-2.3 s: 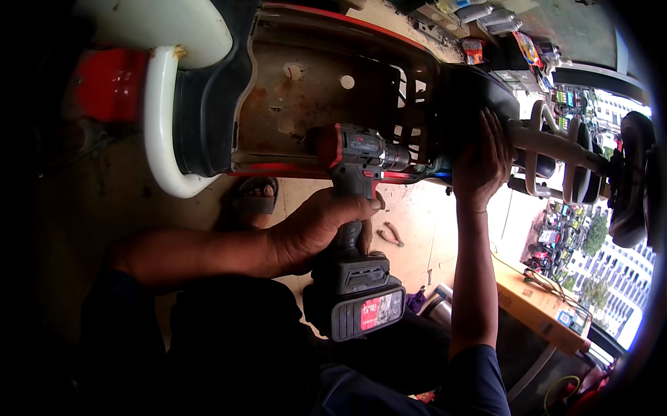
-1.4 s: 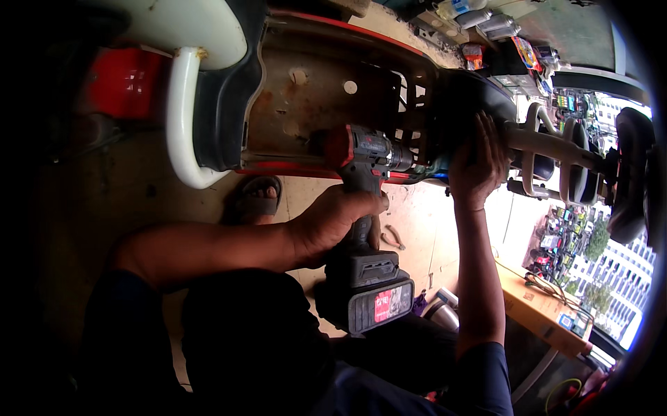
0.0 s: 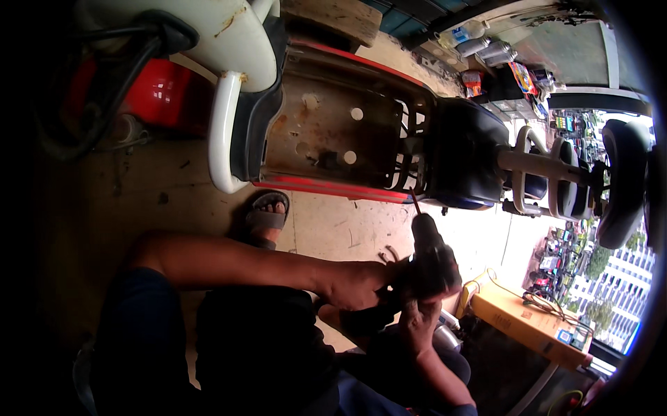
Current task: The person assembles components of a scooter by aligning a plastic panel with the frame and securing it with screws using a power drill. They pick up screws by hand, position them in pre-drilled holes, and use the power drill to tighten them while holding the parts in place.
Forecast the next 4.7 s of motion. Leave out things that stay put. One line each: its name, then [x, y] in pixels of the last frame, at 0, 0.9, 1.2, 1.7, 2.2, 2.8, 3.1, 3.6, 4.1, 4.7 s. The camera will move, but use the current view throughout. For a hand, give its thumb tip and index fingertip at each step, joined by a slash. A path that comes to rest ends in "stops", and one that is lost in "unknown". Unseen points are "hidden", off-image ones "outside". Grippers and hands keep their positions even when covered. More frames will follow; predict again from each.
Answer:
black and red cordless drill: [425, 272] [448, 289] [495, 297] [415, 324] [393, 316] [417, 296] [417, 297] [426, 295] [453, 310] [460, 299]
left hand: [394, 304]/[419, 277] [302, 227]/[304, 227] [306, 227]/[307, 226] [309, 239]/[304, 238] [412, 247]/[400, 240] [420, 245]/[405, 246] [363, 161]/[355, 154] [324, 123]/[322, 116] [364, 121]/[363, 123] [427, 151]/[430, 162]
right hand: [403, 291]/[407, 271] [421, 302]/[425, 294] [480, 303]/[487, 291] [401, 321]/[407, 320] [387, 319]/[388, 318] [415, 291]/[419, 289] [415, 290]/[420, 286] [423, 288]/[427, 287] [442, 305]/[446, 302] [434, 313]/[442, 293]

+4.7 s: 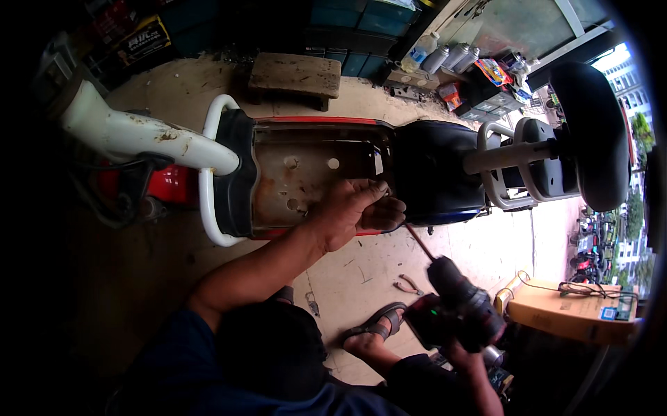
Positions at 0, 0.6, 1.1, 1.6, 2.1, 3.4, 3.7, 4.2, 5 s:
black and red cordless drill: [461, 312] [399, 289] [400, 287] [394, 290] [380, 244] [306, 229] [307, 223] [350, 293] [324, 301]
small metal screw: [389, 191] [363, 179] [363, 181] [362, 186] hidden hidden hidden hidden hidden
left hand: [382, 184]/[391, 192] [355, 170]/[365, 183] [358, 169]/[367, 184] [359, 174]/[365, 189] [341, 239]/[362, 213] [320, 227]/[329, 220] [311, 240]/[323, 217] [350, 323]/[345, 288] [329, 319]/[325, 296]
right hand: [434, 330]/[441, 309] [376, 288]/[383, 278] [377, 290]/[386, 275] [375, 291]/[385, 278] [360, 265]/[368, 246] [382, 271]/[388, 267] [394, 277]/[397, 273] [408, 259]/[406, 254] [397, 219]/[395, 215]

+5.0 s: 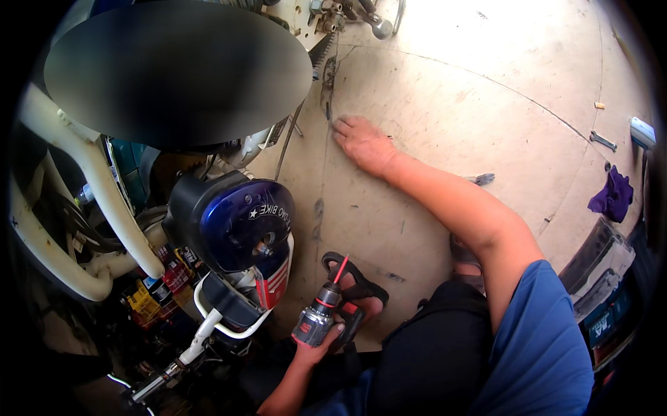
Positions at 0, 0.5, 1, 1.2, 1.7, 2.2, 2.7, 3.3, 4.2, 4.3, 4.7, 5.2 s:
black and red cordless drill: [325, 320] [329, 303] [330, 299] [330, 297] [333, 308] [256, 355] [260, 385] [285, 377] [306, 358] [306, 357] [282, 358] [220, 316]
left hand: [342, 329]/[334, 309] [348, 308]/[340, 292] [349, 304]/[340, 286] [349, 302]/[342, 286] [353, 313]/[343, 293] [275, 375]/[272, 348] [229, 266]/[230, 256] [253, 192]/[254, 191] [214, 207]/[216, 204] [214, 208]/[216, 204] [207, 206]/[211, 201] [199, 214]/[201, 212]
right hand: [347, 144]/[344, 140] [362, 137]/[350, 130] [361, 137]/[356, 134] [359, 135]/[352, 132] [360, 131]/[348, 128] [316, 378]/[299, 326] [277, 393]/[269, 375] [298, 378]/[298, 367] [317, 363]/[312, 344] [317, 362]/[313, 342] [298, 360]/[294, 340] [231, 310]/[224, 299]

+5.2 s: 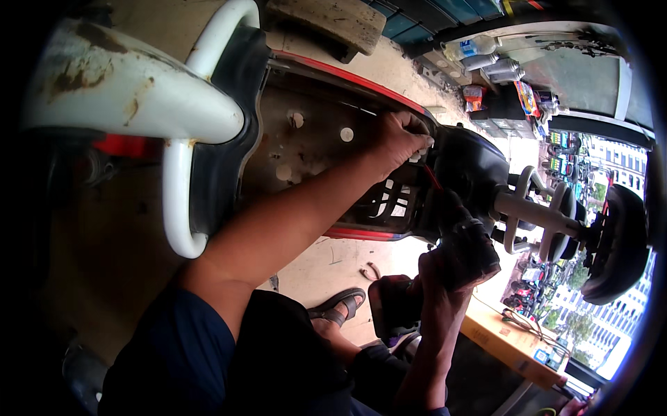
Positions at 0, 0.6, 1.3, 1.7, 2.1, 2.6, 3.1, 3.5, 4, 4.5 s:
left hand: [433, 140]/[429, 137] [433, 151]/[432, 148] [431, 153]/[429, 151] [429, 153]/[429, 148] [429, 150]/[428, 145] [427, 151]/[426, 143] [424, 151]/[424, 143] [428, 150]/[427, 145] [427, 152]/[425, 146] [428, 142]/[422, 147]
right hand: [428, 259]/[439, 248] [425, 262]/[432, 252] [422, 269]/[434, 257] stops

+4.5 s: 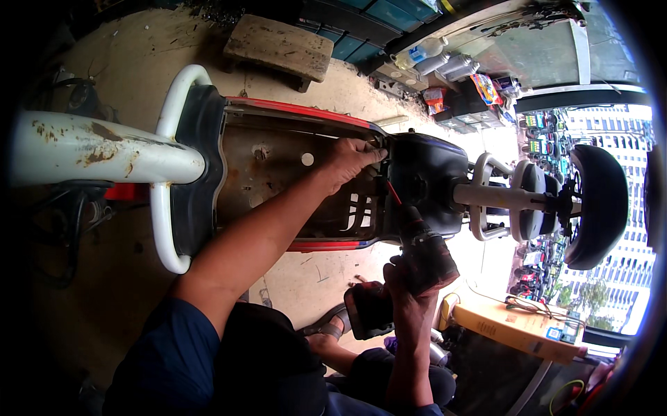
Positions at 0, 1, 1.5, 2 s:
black and red cordless drill: [415, 270] [303, 204] [300, 206] [303, 201]
left hand: [384, 154]/[380, 159] [310, 219]/[325, 200] [290, 182]/[313, 197] [299, 179]/[316, 194]
right hand: [388, 272]/[400, 255] [336, 247]/[349, 204] [376, 165]/[361, 148] [373, 158]/[365, 145]

